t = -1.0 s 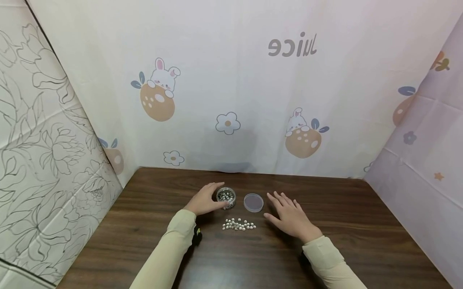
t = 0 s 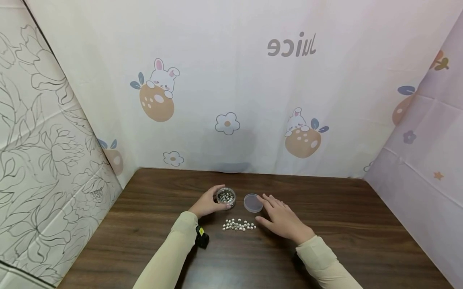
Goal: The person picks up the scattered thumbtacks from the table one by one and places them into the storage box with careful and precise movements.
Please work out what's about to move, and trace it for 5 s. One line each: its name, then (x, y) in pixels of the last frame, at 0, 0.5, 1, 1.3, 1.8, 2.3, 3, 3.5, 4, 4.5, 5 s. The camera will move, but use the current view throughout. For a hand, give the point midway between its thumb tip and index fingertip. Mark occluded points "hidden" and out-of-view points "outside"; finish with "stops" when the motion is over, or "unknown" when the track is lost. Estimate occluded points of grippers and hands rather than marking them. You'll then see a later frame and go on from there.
silver thumbtack: (254, 227) (254, 227) (254, 227) (254, 227) (254, 227) (254, 227) (254, 226) (249, 214) (239, 201) (234, 195) (233, 197)
right hand: (264, 209) (260, 211) (258, 214) (259, 216) (260, 225) (262, 228) (262, 226) (256, 216) (247, 203) (243, 199) (241, 198)

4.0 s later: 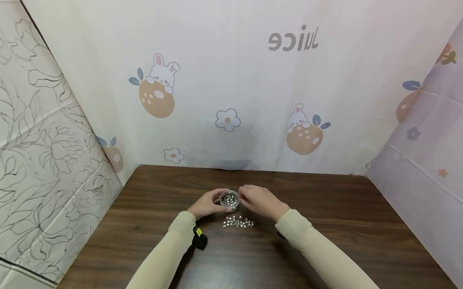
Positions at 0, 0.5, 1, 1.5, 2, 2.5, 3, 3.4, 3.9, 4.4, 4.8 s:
silver thumbtack: hidden hidden hidden hidden hidden (252, 221) (251, 220) (250, 218) (247, 210) (241, 201) (237, 195)
right hand: (247, 200) (243, 196) (241, 195) (249, 203) (256, 218) (260, 223) (260, 221) (260, 220) (255, 212) (248, 202) (244, 197)

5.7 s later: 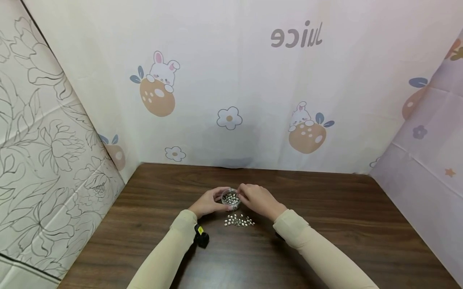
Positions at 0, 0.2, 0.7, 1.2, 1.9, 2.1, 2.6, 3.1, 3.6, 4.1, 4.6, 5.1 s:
silver thumbtack: (254, 223) (254, 223) (254, 223) (254, 223) (253, 223) (253, 223) (252, 217) (246, 205) (241, 197) (236, 193) hidden hidden
right hand: (246, 196) (248, 199) (258, 215) (260, 225) (262, 224) (262, 224) (260, 219) (253, 207) (248, 198) (243, 196) (244, 195) (251, 204)

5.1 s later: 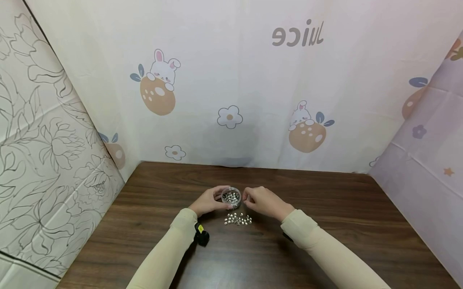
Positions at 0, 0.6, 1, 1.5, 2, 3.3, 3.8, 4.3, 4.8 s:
silver thumbtack: hidden hidden (249, 216) (250, 216) (250, 215) (238, 197) (234, 195) (234, 195) hidden
right hand: (251, 203) (256, 214) (257, 218) (258, 218) (258, 216) (245, 198) (241, 196) (239, 197) (245, 199)

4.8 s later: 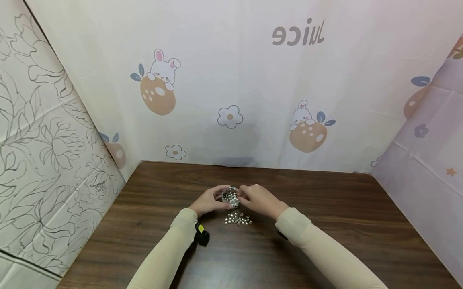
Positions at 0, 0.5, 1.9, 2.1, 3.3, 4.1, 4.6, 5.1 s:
silver thumbtack: hidden (248, 217) (247, 215) (247, 214) (238, 196) (231, 194) hidden hidden
right hand: (246, 199) (251, 208) (254, 216) (254, 216) (246, 198) (238, 197) (239, 196) (246, 202)

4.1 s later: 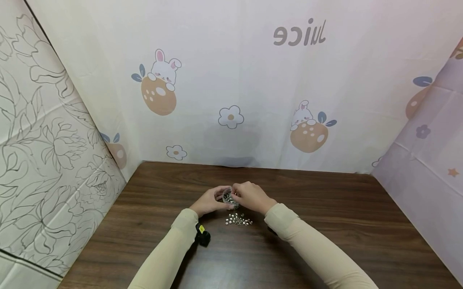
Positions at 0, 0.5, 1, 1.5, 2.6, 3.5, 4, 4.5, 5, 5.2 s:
silver thumbtack: hidden (251, 223) (251, 223) (251, 223) (250, 221) (249, 213) (240, 200) (233, 196) (230, 194) hidden
right hand: (238, 197) (240, 196) (247, 203) (253, 215) (260, 222) (257, 215) (247, 202) (240, 198) stops

